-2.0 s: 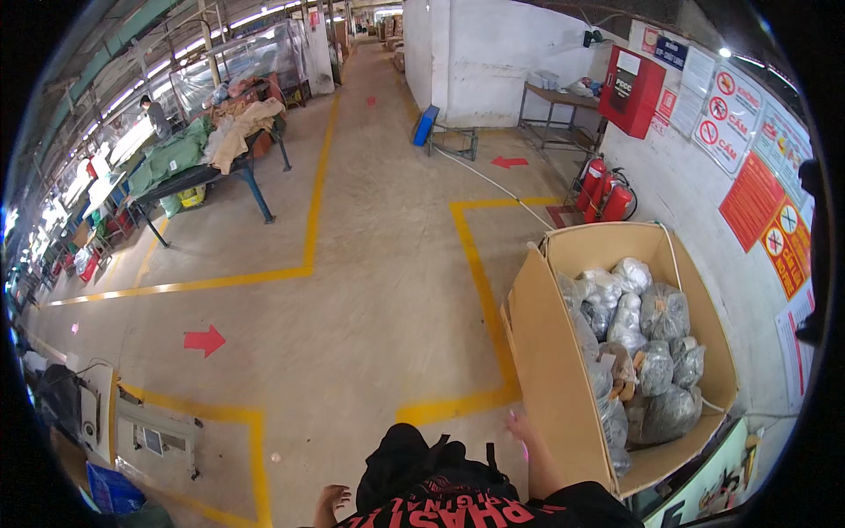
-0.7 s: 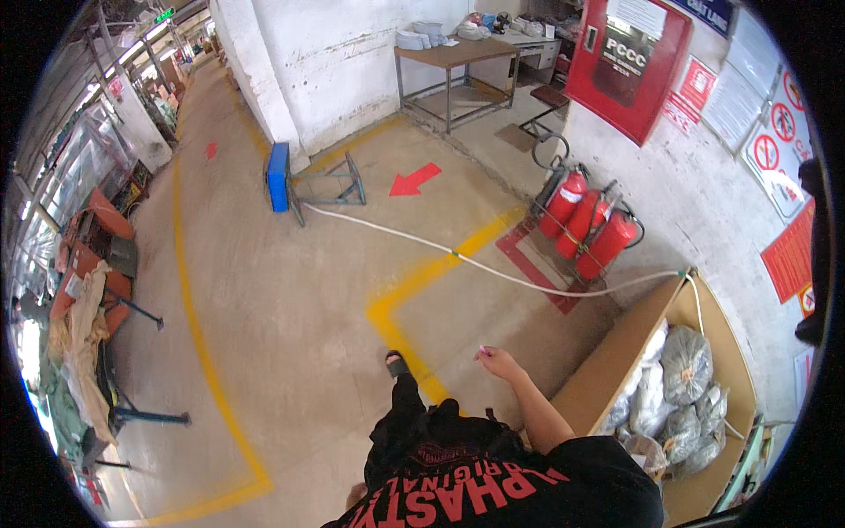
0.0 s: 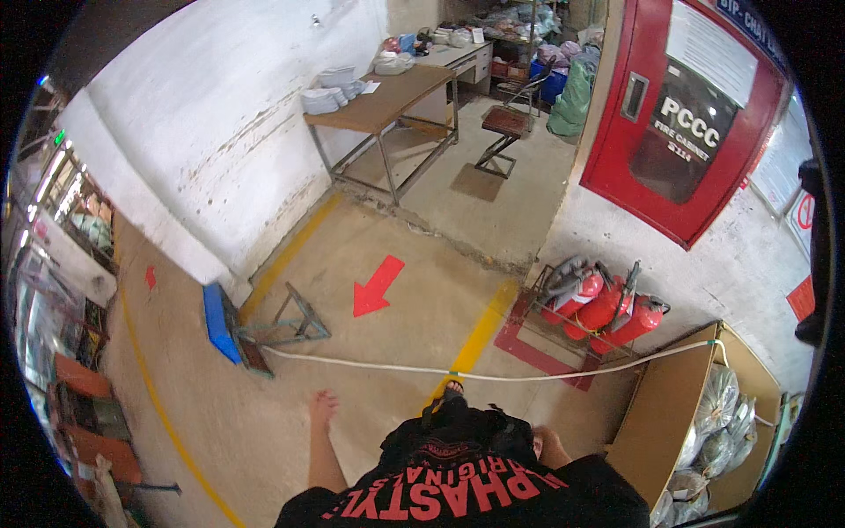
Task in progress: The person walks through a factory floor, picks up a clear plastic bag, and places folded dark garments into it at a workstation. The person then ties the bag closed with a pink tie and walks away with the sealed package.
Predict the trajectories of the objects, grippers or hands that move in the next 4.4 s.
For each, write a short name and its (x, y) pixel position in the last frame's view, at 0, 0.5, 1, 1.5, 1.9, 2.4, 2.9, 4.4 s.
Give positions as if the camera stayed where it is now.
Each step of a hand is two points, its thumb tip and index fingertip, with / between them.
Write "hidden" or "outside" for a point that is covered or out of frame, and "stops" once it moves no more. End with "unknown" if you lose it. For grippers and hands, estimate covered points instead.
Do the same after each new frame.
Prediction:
clear plastic bag: hidden hidden (612, 167) (612, 167) (612, 167) (612, 167) (616, 168) (531, 149)
pink pen: (504, 374) (483, 281) (515, 275) (551, 220) (571, 185) (604, 156) (607, 154) (496, 113)
left hand: (327, 395)/(332, 392) (367, 363)/(372, 372) (402, 162)/(405, 165) (445, 169)/(446, 175) (488, 129)/(487, 135) (530, 118)/(533, 122) (524, 120)/(523, 126) (574, 157)/(569, 165)
right hand: (523, 433)/(526, 438) (483, 280)/(485, 288) (515, 266)/(512, 273) (558, 193)/(554, 197) (568, 179)/(564, 188) (601, 152)/(601, 158) (604, 150)/(606, 157) (482, 110)/(485, 117)

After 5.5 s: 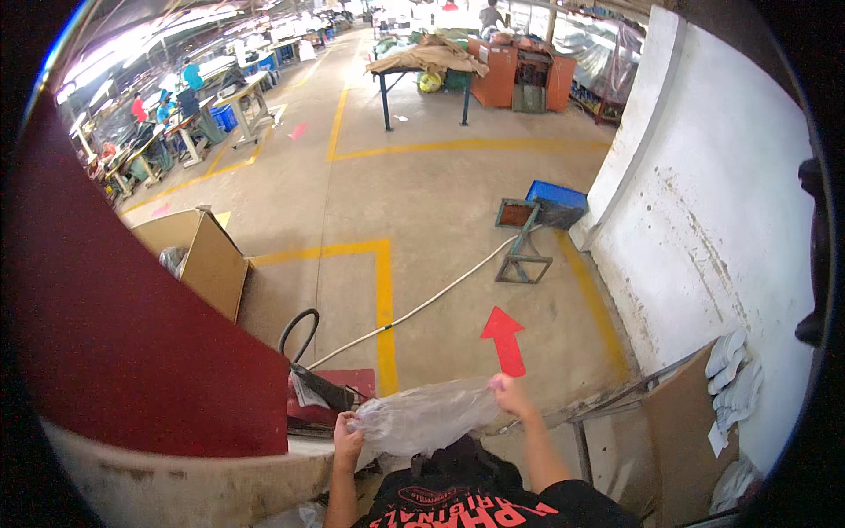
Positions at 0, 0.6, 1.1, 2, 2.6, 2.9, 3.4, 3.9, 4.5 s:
clear plastic bag: (425, 414) (417, 186) (394, 237) (349, 126) (349, 93) (336, 89) (321, 83) (314, 75) (300, 76)
pink pen: hidden (500, 175) (445, 223) (385, 112) (365, 80) (349, 74) (334, 69) (333, 67) hidden
left hand: (363, 430)/(357, 417) (341, 189)/(327, 178) (345, 246)/(350, 244) (340, 114)/(340, 116) (331, 88)/(329, 90) (316, 84)/(319, 87) (306, 83)/(305, 86) (302, 66)/(302, 69) (288, 77)/(287, 78)
right hand: (490, 385)/(490, 384) (496, 162)/(489, 158) (444, 223)/(443, 228) (360, 109)/(356, 111) (363, 80)/(363, 81) (347, 75)/(347, 75) (331, 68)/(329, 69) (328, 67)/(329, 69) (308, 64)/(309, 64)

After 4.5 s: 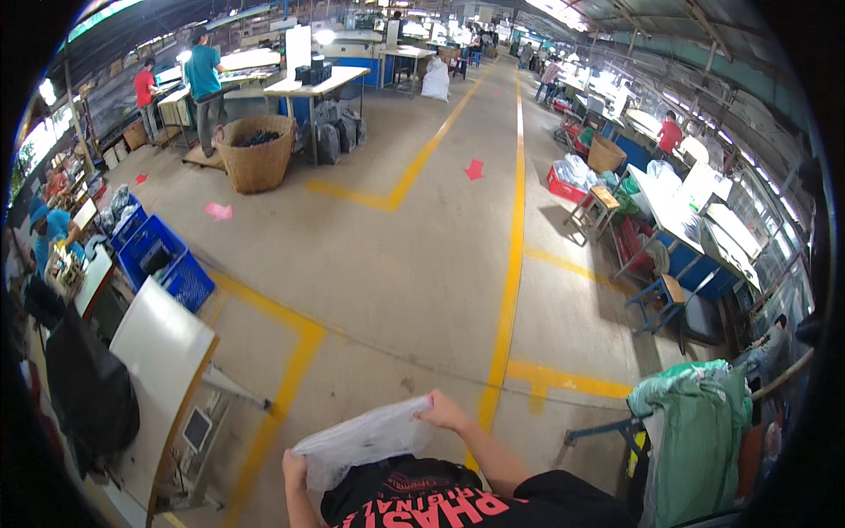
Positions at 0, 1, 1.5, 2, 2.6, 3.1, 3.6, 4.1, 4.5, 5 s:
clear plastic bag: (366, 440) (354, 178) (339, 129) (329, 98) (307, 87) (301, 88) (300, 92) (298, 89) (293, 92) (298, 80)
pink pen: hidden (400, 149) (382, 137) (361, 95) (330, 84) (328, 89) hidden hidden hidden hidden
left hand: (302, 456)/(301, 450) (310, 206)/(306, 204) (306, 134)/(309, 127) (305, 110)/(311, 105) (289, 91)/(281, 87) (288, 88)/(282, 87) (285, 90)/(280, 89) (284, 89)/(282, 88) (283, 89)/(280, 91) (286, 80)/(285, 79)
right hand: (418, 412)/(423, 404) (392, 160)/(388, 151) (373, 138)/(374, 131) (353, 97)/(354, 91) (325, 85)/(329, 84) (328, 83)/(329, 85) (311, 74)/(315, 70) (310, 76)/(311, 72) (314, 62)/(318, 62) (305, 76)/(303, 79)

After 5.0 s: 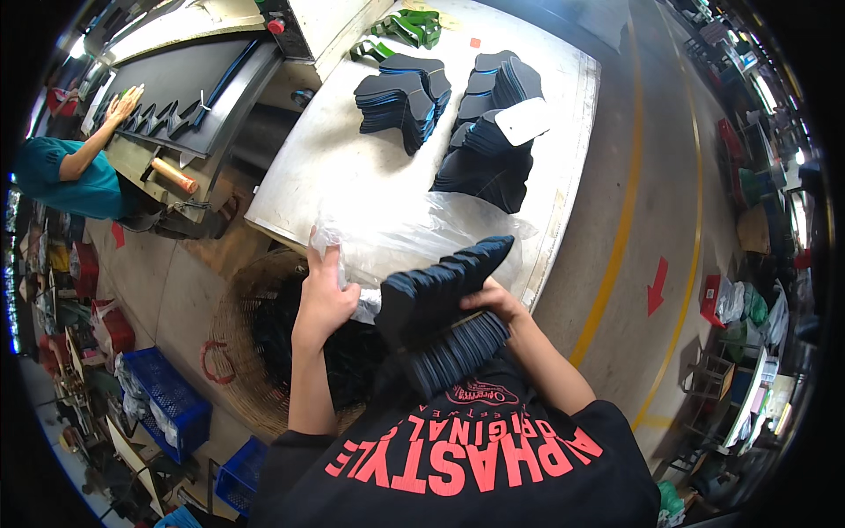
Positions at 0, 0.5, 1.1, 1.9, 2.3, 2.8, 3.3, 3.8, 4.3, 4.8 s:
clear plastic bag: (409, 253) (409, 315) (375, 318) (364, 315) (389, 312) (383, 316) (345, 281) (370, 301) (371, 300) (367, 293)
tall stack of black and blue fabric pieces: (444, 310) (428, 276) (450, 282) (421, 263) (448, 277) (420, 278) (394, 298) (439, 258) (448, 260) (468, 264)
left hand: (349, 282)/(334, 233) (365, 336)/(352, 268) (349, 347)/(319, 294) (406, 322)/(405, 292) (409, 356)/(412, 325) (348, 293)/(342, 254) (302, 259)/(275, 205) (359, 333)/(370, 282) (351, 352)/(357, 305) (355, 350)/(342, 294)
right hand: (462, 306)/(438, 271) (469, 277)/(465, 250) (463, 282)/(476, 257) (434, 263)/(447, 235) (461, 276)/(474, 253) (433, 275)/(440, 252) (416, 303)/(405, 282) (451, 257)/(460, 236) (459, 258)/(468, 237) (485, 261)/(494, 232)

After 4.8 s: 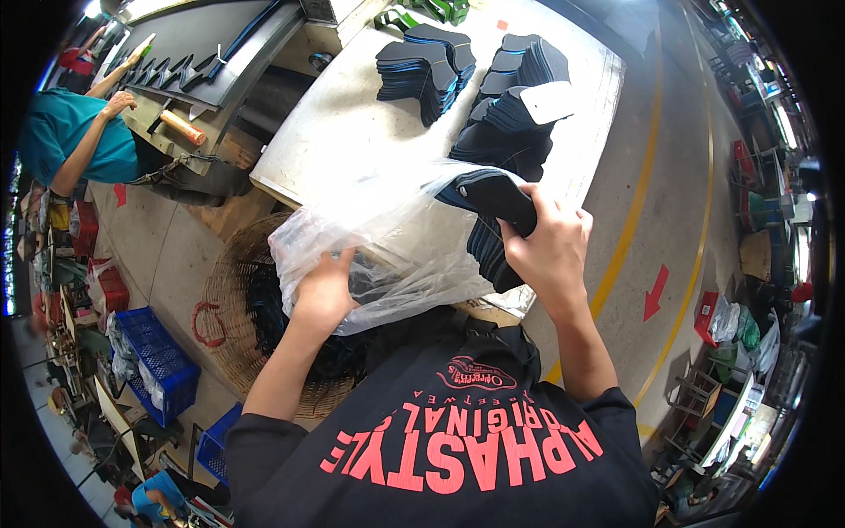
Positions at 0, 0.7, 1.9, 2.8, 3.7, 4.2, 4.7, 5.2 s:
clear plastic bag: (376, 251) (396, 239) (377, 255) (378, 244) (398, 229) (420, 214) (423, 216) (426, 219)
tall stack of black and blue fabric pieces: (492, 222) (501, 217) (438, 205) (447, 192) (477, 193) stops
left hand: (357, 311)/(349, 250) (366, 294)/(371, 200) (458, 202)/(447, 205) (481, 213)/(436, 205) (410, 233)/(405, 207) (405, 248)/(393, 200) (407, 248)/(402, 198) (410, 249)/(401, 201)
right hand: (510, 219)/(523, 190) (522, 215)/(537, 187) (488, 187)/(489, 184) (505, 194)/(503, 190) (383, 238)/(370, 229) (421, 221)/(420, 215) (412, 231)/(423, 227) (566, 132)/(568, 83)

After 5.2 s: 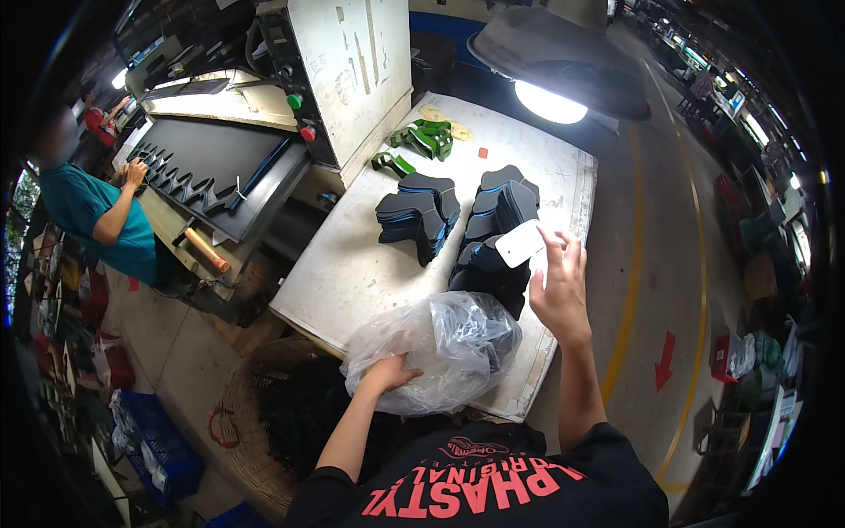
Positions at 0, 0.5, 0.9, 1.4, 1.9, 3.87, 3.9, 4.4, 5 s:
clear plastic bag: (433, 351) (432, 351) (431, 351) (433, 352) (426, 359) (412, 398) stops
black and blue fabric bundle with white tag: (506, 253) (547, 227) (574, 261) (555, 274) (556, 283) stops
stack of black and blue fabric pieces: (485, 286) (485, 286) (485, 286) (485, 286) (485, 286) (385, 331) (376, 336) (332, 377) (356, 366)
left hand: (420, 375)/(409, 333) (420, 374)/(405, 342) (418, 374)/(409, 331) (427, 378)/(414, 359) (425, 392)/(425, 355) (374, 359)/(364, 336) (370, 361)/(358, 337) (320, 385)/(354, 360) (336, 379)/(363, 360)
right hand: (543, 272)/(541, 231) (556, 250)/(577, 222) (571, 280)/(590, 258) (535, 297)/(538, 280) (492, 306)/(517, 290) (424, 359)/(428, 321) (409, 368)/(413, 329) (372, 423)/(367, 378) (451, 364)/(432, 350)

